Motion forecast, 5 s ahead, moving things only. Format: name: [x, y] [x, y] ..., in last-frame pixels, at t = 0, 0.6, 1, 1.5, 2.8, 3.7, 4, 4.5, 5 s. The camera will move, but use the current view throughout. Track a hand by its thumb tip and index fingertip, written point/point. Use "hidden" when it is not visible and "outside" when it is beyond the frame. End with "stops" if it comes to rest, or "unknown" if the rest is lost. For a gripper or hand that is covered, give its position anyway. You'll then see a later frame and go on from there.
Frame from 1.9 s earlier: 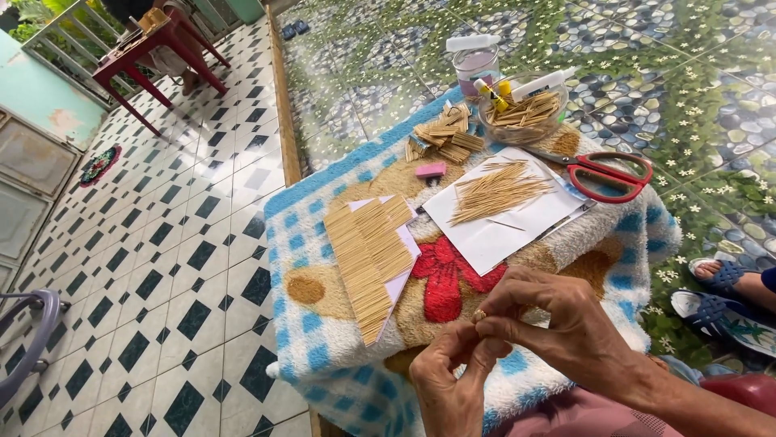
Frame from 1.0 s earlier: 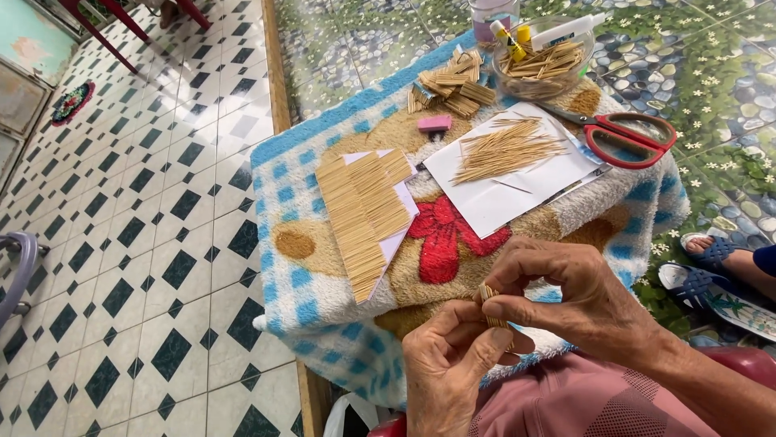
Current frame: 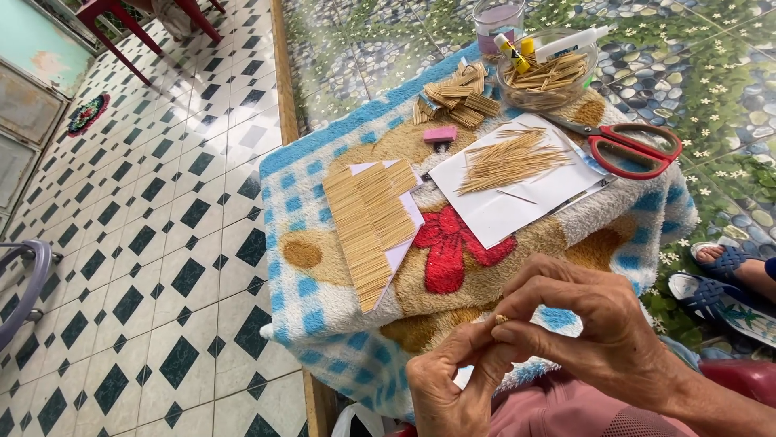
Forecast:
red-handled scissors: [609, 140] [615, 137] [625, 143] [619, 283] [564, 340] [573, 347] [574, 346] [581, 348] [576, 344]
small bundle of toothpicks: [500, 322] [491, 317] [500, 315] [492, 322] [502, 319] [510, 324] [523, 327] stops
left hand: [518, 342]/[511, 313] [504, 325]/[511, 321] [516, 326]/[520, 315] [508, 331]/[512, 322] [515, 333]/[512, 334] [523, 342]/[520, 339] [535, 343]/[535, 347] [533, 343]/[533, 344] [527, 341]/[529, 348]
right hand: [496, 334]/[497, 330] [613, 145]/[612, 135] [639, 156]/[643, 151] [621, 308]/[599, 286] [555, 373]/[559, 345] [572, 371]/[563, 342] [564, 386]/[574, 345] [569, 386]/[580, 349] [562, 387]/[578, 349]

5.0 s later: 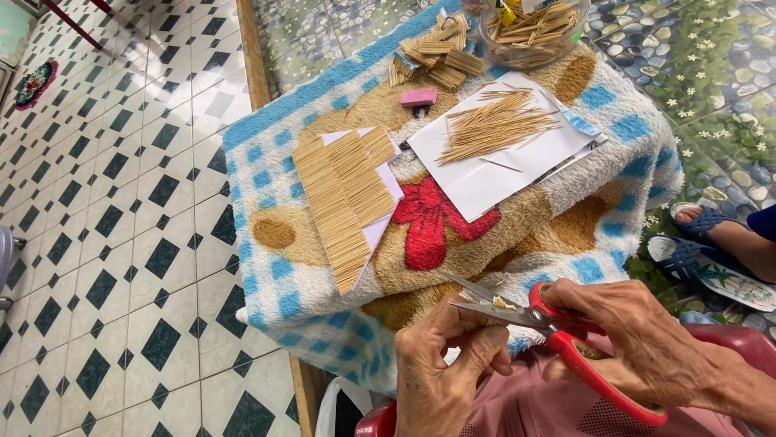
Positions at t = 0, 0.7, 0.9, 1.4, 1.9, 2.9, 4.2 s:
red-handled scissors: [554, 327] [549, 318] [550, 320] [569, 277] [554, 181] [530, 161] [530, 161]
small bundle of toothpicks: [500, 307] [503, 301] [503, 301] [502, 307] [446, 278] [438, 260] [411, 259]
left hand: [503, 326]/[505, 333] [508, 319]/[514, 320] [510, 322]/[513, 323] [514, 316]/[511, 316] [455, 283]/[455, 287] [447, 270]/[448, 272] [412, 266]/[409, 269]
right hand: [540, 367]/[557, 326] [548, 334]/[546, 313] [536, 354]/[554, 316] [551, 313]/[579, 299] [566, 191]/[561, 168] [437, 247]/[420, 239] [410, 264]/[417, 261]

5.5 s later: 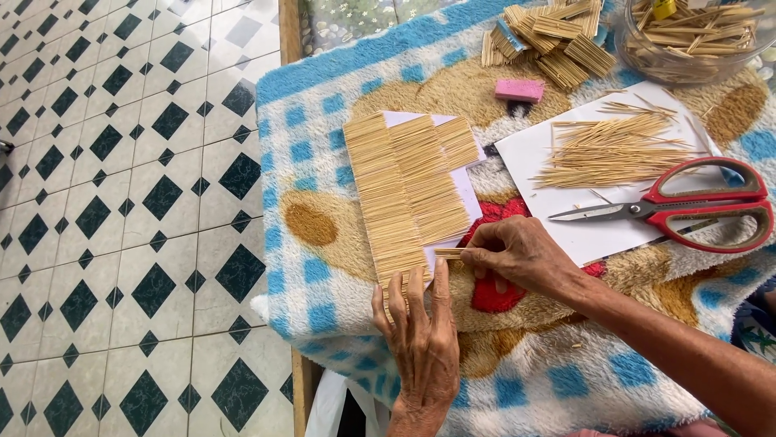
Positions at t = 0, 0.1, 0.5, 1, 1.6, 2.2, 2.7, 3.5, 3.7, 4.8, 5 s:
left hand: [434, 289]/[439, 262] [436, 289]/[439, 261] [454, 284]/[443, 250] [458, 282]/[439, 247] [460, 283]/[438, 246] stops
right hand: [461, 254]/[469, 268] [457, 255]/[466, 269] [453, 252]/[466, 268] [453, 252]/[461, 263] [472, 255]/[476, 247] [470, 245]/[472, 245] [468, 246]/[467, 239] [485, 261]/[466, 236] [483, 260]/[464, 235] [482, 262]/[461, 242] [479, 261]/[461, 245]

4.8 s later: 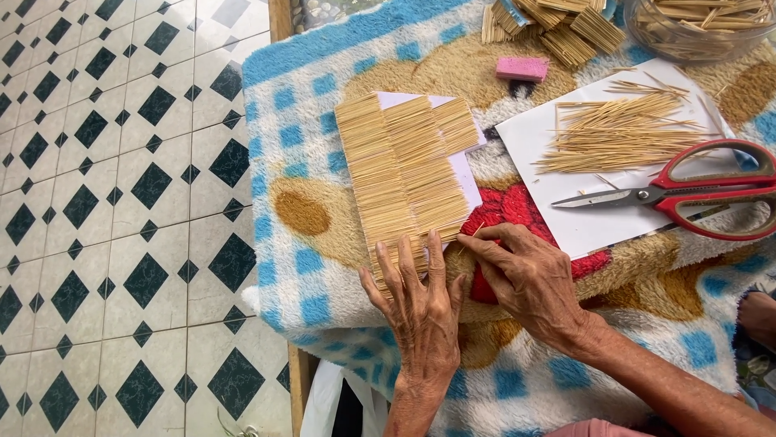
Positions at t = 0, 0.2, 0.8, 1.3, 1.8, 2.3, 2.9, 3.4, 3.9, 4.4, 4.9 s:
right hand: [482, 253]/[461, 232] [479, 252]/[461, 236] [476, 251]/[461, 232] [485, 255]/[463, 239] [484, 244]/[459, 221] [478, 229]/[463, 225] [472, 225]/[469, 212] [464, 223]/[460, 214] [462, 226]/[464, 221] [464, 224]/[468, 219] [472, 223]/[480, 216]

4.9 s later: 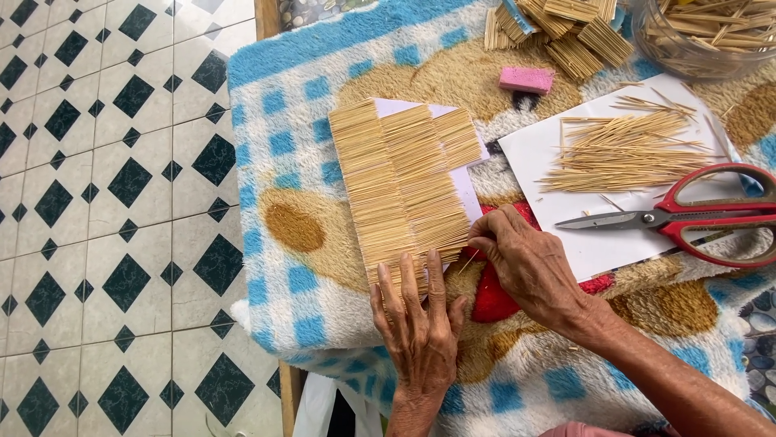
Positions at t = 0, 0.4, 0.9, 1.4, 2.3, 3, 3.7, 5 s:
right hand: [472, 243]/[481, 236] [523, 218]/[528, 215] [473, 246]/[474, 236] [468, 241]/[474, 231] [475, 251]/[478, 242] [463, 257]/[469, 245] [472, 253]/[467, 242] [483, 257]/[460, 243]

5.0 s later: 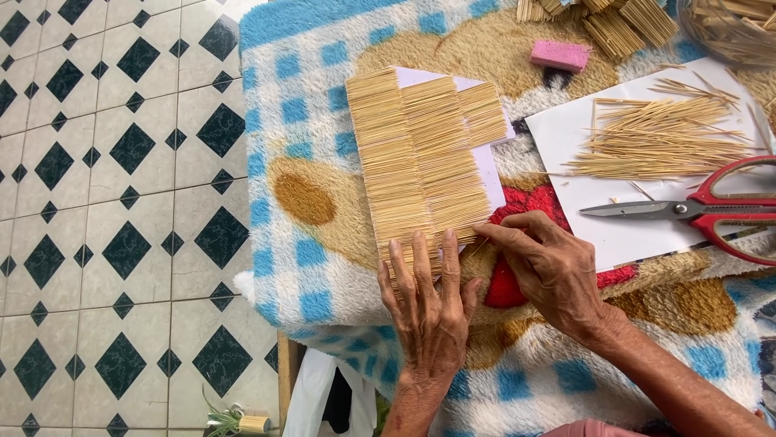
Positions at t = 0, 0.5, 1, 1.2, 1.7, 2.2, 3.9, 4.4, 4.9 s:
right hand: [504, 239]/[481, 223] [511, 230]/[503, 213] [508, 230]/[498, 219] [505, 231]/[494, 221] [508, 227]/[500, 216] [510, 223]/[502, 212] unknown

